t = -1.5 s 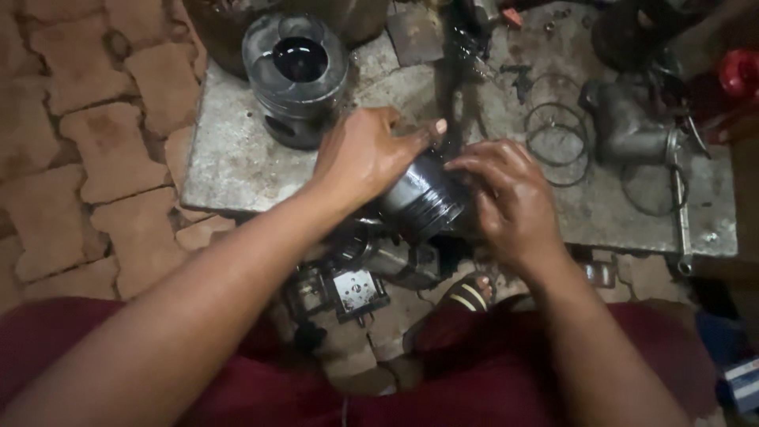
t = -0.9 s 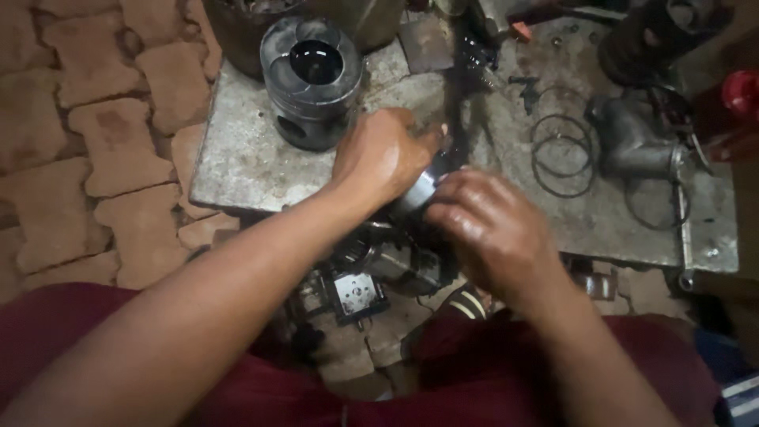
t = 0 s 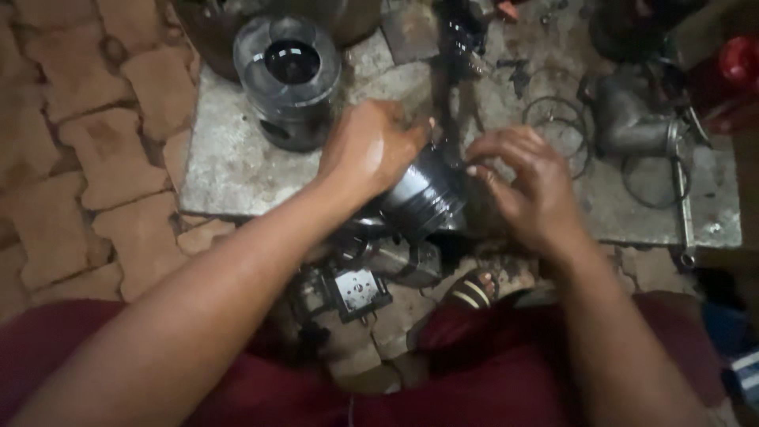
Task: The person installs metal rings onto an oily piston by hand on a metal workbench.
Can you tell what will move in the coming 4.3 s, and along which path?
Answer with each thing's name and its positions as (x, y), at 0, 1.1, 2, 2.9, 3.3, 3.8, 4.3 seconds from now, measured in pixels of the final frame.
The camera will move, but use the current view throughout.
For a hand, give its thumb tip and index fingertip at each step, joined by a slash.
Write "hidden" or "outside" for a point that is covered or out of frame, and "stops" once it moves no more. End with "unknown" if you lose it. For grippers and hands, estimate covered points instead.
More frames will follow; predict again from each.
oily dark piston: (420, 193) (416, 198) (412, 195) (408, 186) (407, 184) (412, 192) (413, 192)
right hand: (468, 176)/(461, 157) (478, 177)/(450, 163) (463, 196)/(441, 182) (452, 180)/(428, 185) (439, 216)/(413, 200) (472, 191)/(449, 181) (465, 202)/(446, 200)

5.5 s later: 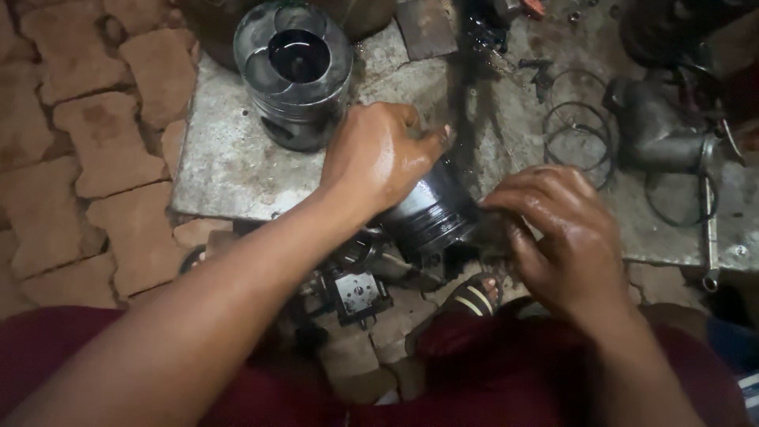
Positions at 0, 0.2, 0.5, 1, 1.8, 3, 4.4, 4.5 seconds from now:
small dark sandpaper scrap: (489, 221) (490, 216) (498, 188) (475, 163) stops
dark metal piston ring: (579, 155) (579, 155) (579, 155) (579, 155) (579, 155) (588, 157) (627, 204) (637, 210)
dark metal piston ring: (576, 134) (576, 134) (576, 134) (576, 134) (576, 134) (576, 134) (570, 186) (548, 184)
left hand: (440, 135)/(415, 139) (442, 132)/(421, 132) (442, 130)/(419, 149) (439, 131)/(422, 143) (438, 125)/(423, 146) (456, 122)/(429, 123) (460, 124)/(432, 131) (461, 123)/(431, 123)
right hand: (512, 225)/(496, 204) (498, 206)/(491, 195) (518, 176)/(513, 161) (511, 177)/(514, 158) (538, 175)/(550, 158) (578, 166)/(603, 154) (637, 167)/(653, 162) (657, 173)/(675, 167)

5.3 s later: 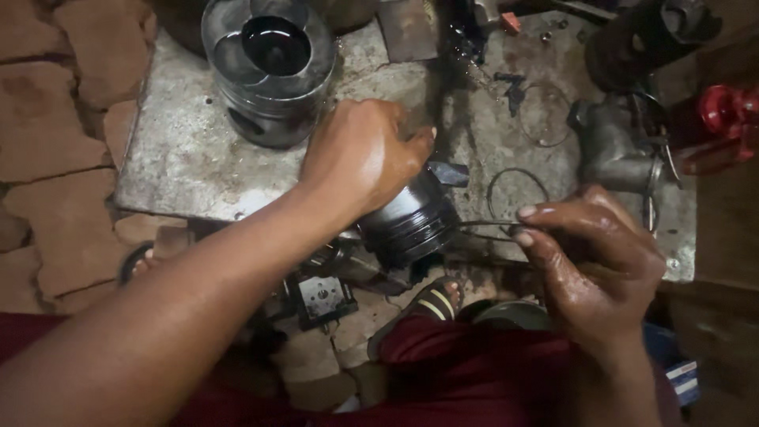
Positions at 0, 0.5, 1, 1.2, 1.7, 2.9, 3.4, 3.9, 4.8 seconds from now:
dark metal piston ring: (498, 230) (485, 228) (498, 214) (499, 208) (503, 201) (500, 197) (500, 188) (501, 192) (480, 223)
left hand: (430, 133)/(405, 133) (419, 137)/(405, 138) (423, 134)/(407, 134) (426, 132)/(406, 128) (424, 133)/(405, 127) (413, 136)/(397, 141) stops
right hand: (520, 230)/(528, 217) (485, 229)/(500, 217) (507, 216)/(527, 209) (506, 208)/(540, 176) (519, 186)/(551, 151) (453, 207)/(548, 140) (452, 188)/(533, 147) (438, 183)/(520, 149) (425, 225)/(489, 191)

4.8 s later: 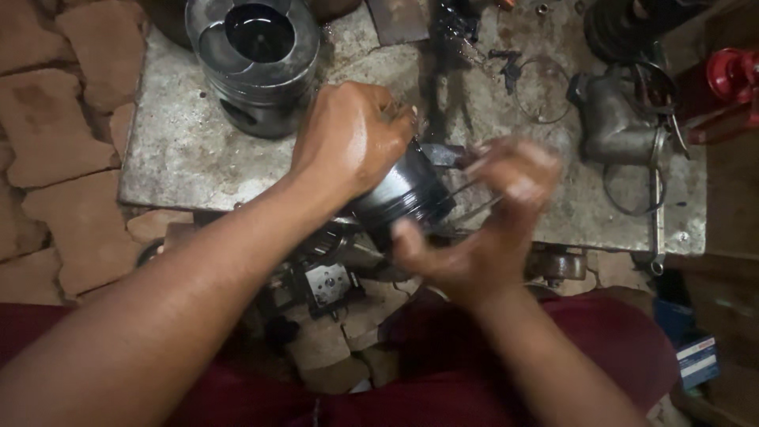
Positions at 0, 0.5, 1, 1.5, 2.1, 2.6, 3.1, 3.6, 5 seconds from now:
dark metal piston ring: (472, 202) (451, 216) (476, 206) (503, 182) (473, 201) (503, 173) (496, 180) (501, 177) (445, 198)
right hand: (416, 206)/(476, 167) (383, 228)/(426, 205) (414, 213)/(468, 168) (428, 192)/(508, 135) (423, 202)/(483, 169) (460, 178)/(526, 133) (459, 180)/(524, 144) (484, 164)/(533, 125) (384, 207)/(437, 168)

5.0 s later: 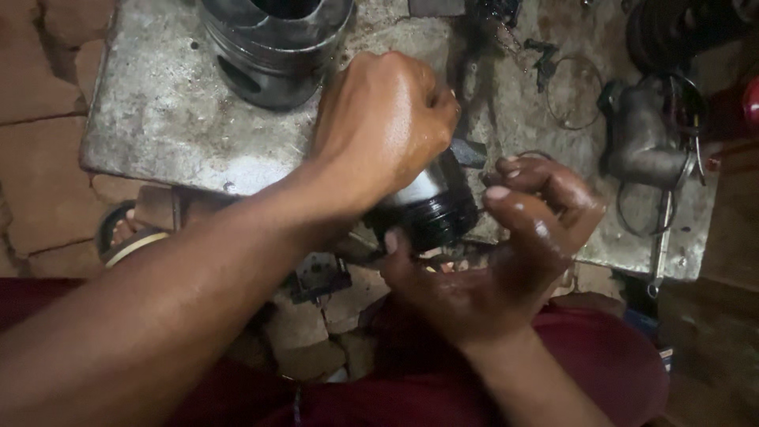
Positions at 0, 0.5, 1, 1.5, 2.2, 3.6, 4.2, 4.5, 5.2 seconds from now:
oily dark piston: (427, 199) (423, 201) (430, 196) (425, 200) (412, 194) (413, 198) (416, 202) stops
dark metal piston ring: (498, 230) (497, 224) (494, 231) (495, 232) hidden (462, 254) (606, 228) (571, 200) (547, 188)
left hand: (445, 104)/(430, 134) (445, 103)/(432, 119) (446, 103)/(430, 129) (452, 98)/(434, 114) (442, 102)/(421, 128) (456, 101)/(435, 100) (439, 106)/(429, 112) (448, 105)/(433, 115) (444, 103)/(431, 120)
right hand: (412, 222)/(503, 197) (414, 218)/(510, 189) (431, 227)/(537, 199) (390, 248)/(444, 234) (371, 243)/(401, 242) (381, 240)/(415, 242) (643, 197)/(651, 145) (637, 189)/(596, 134) (594, 170)/(575, 142)

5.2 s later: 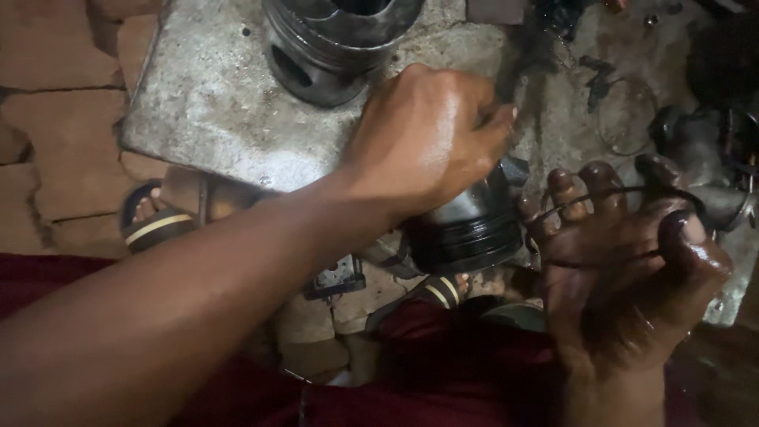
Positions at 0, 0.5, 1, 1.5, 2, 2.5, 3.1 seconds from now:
oily dark piston: (461, 218) (461, 218) (462, 216) (466, 217) (460, 210) (459, 199) (450, 210)
dark metal piston ring: (614, 227) (602, 220) (594, 255) (556, 265) hidden hidden (601, 216)
left hand: (500, 121)/(482, 135) (501, 115)/(483, 135) (499, 120)/(486, 133) (494, 118)/(475, 140) (508, 109)/(495, 122) (502, 109)/(481, 111) (491, 111)/(472, 121)
right hand: (681, 218)/(649, 180) (657, 224)/(633, 181) (502, 274)/(675, 231) (458, 249)/(593, 239) (479, 239)/(597, 212) (440, 243)/(505, 251) (550, 203)/(641, 176)

